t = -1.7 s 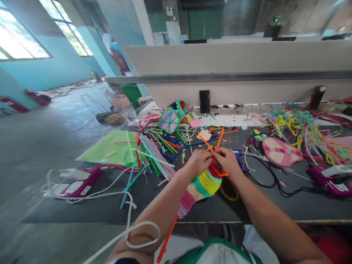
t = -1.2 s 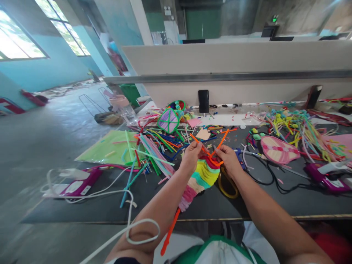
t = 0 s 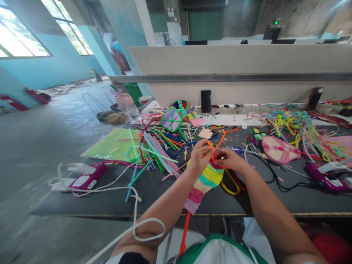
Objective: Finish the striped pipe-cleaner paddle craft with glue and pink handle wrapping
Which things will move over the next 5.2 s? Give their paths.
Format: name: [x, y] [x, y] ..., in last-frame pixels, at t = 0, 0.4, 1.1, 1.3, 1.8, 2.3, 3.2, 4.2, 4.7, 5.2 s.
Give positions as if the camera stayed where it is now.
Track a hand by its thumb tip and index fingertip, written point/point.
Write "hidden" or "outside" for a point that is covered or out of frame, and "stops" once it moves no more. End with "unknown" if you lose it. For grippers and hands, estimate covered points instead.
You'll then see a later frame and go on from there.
striped pipe-cleaner paddle with orange stems: [206, 180] [205, 177] [202, 183] [203, 181] [201, 185] [200, 185] [198, 187] [193, 187] [190, 193] [191, 194]
left hand: [215, 149]/[216, 152] [209, 146]/[211, 141] [210, 153]/[207, 156] [208, 154]/[206, 156] [212, 163]/[210, 162] [208, 159]/[206, 162] [207, 161]/[206, 164] [205, 159]/[196, 165] [203, 163]/[195, 168] [201, 172]/[197, 171]
right hand: [214, 163]/[215, 158] [215, 154]/[215, 152] [214, 158]/[218, 157] [214, 157]/[219, 157] [213, 159]/[216, 159] [213, 161]/[215, 162] [212, 159]/[212, 160] [211, 167]/[207, 168] [211, 172]/[205, 172] [212, 166]/[208, 168]

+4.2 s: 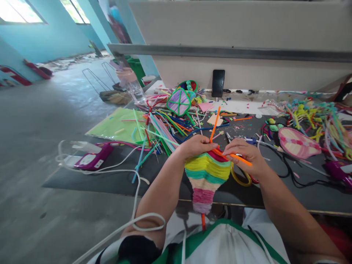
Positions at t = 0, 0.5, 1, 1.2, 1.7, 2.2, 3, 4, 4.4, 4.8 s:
striped pipe-cleaner paddle with orange stems: [206, 176] [203, 182] [203, 183] [205, 182] stops
left hand: [219, 147]/[208, 153] [218, 152]/[207, 156] [214, 161]/[209, 159] [215, 160]/[212, 159] [215, 159]/[215, 160] [215, 160]/[217, 160] [217, 163]/[219, 161] [218, 159]/[220, 159] stops
right hand: [228, 157]/[223, 158] [228, 162]/[222, 162] [229, 156]/[224, 158] [229, 157]/[225, 158] [235, 169]/[231, 169] [224, 155]/[217, 150] [227, 163]/[218, 160] [228, 159]/[225, 148] [223, 155]/[222, 145] [221, 157]/[220, 150]

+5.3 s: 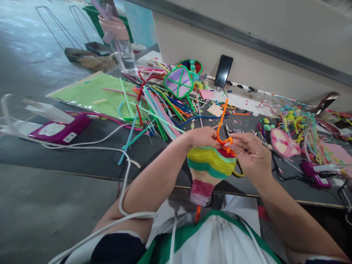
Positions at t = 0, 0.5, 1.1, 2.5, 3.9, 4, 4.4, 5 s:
left hand: [221, 148]/[220, 150] [221, 149]/[217, 150] [221, 149]/[218, 150] [230, 146]/[216, 150] [230, 148]/[224, 149] [230, 148]/[223, 149] [230, 149]/[224, 148] [228, 143]/[223, 144]

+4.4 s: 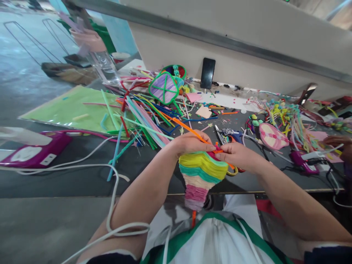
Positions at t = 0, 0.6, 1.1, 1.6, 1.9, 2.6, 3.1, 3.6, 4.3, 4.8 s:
left hand: [217, 150]/[212, 150] [215, 145]/[211, 146] [212, 143]/[211, 142] [217, 155]/[222, 150] [215, 149]/[217, 148] [209, 143]/[212, 139] [216, 153]/[214, 155] [214, 152]/[214, 150] [215, 149]/[215, 149] [217, 149]/[218, 148]
right hand: [214, 157]/[218, 162] [215, 157]/[212, 157] [219, 154]/[216, 155] [218, 155]/[218, 157] [219, 156]/[217, 157] [220, 156]/[217, 158] [216, 156]/[217, 158] [232, 156]/[230, 153] [237, 155]/[233, 158] [239, 147]/[235, 150]

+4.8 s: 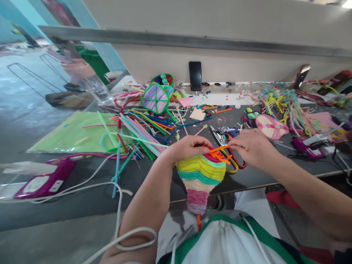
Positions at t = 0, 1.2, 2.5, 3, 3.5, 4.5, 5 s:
right hand: [233, 145]/[230, 148] [232, 151]/[228, 154] [222, 141]/[225, 142] [224, 142]/[222, 145] [224, 140]/[222, 144] [222, 140]/[226, 140] [214, 152]/[218, 151]

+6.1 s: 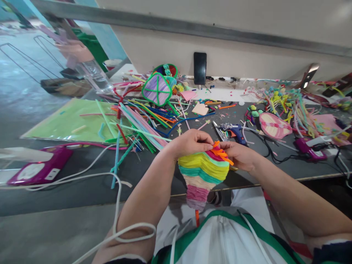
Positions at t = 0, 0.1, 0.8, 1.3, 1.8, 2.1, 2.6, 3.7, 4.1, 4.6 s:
striped pipe-cleaner paddle with orange stems: [202, 173] [202, 173] [200, 173] [200, 173] [203, 174] [204, 173] [213, 143] [213, 152] [209, 156] [209, 157]
left hand: [214, 149]/[214, 149] [214, 149]/[214, 149] [211, 147]/[212, 147] [211, 147]/[211, 148] [210, 139]/[214, 141] [212, 145]/[211, 144] [189, 108]/[193, 112] [212, 129]/[208, 122] [206, 126]/[204, 127] [206, 125]/[204, 126]

